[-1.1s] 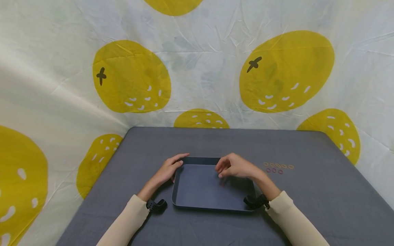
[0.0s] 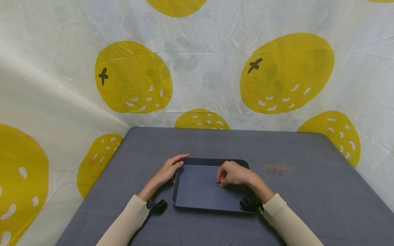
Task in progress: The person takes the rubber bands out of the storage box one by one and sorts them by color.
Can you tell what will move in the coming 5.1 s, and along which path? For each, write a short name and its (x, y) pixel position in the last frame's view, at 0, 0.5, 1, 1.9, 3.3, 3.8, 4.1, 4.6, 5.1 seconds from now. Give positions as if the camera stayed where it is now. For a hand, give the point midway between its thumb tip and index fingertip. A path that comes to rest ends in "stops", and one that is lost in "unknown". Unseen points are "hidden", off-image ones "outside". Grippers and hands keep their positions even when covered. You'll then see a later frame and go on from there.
small red rubber band: (221, 184) (221, 185) (219, 185) (219, 177) (252, 165) (271, 165) (278, 169) (288, 174) (288, 175)
right hand: (225, 185) (226, 186) (224, 186) (223, 179) (257, 167) (276, 167) (284, 168) (293, 175) (293, 176)

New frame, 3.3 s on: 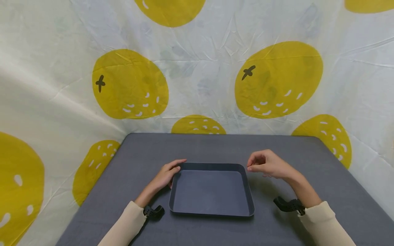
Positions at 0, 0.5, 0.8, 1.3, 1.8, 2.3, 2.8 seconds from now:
small red rubber band: (247, 169) (266, 168) (273, 171) (283, 177) stops
right hand: (253, 170) (271, 170) (279, 171) (288, 177) (288, 178) (289, 176) (290, 174)

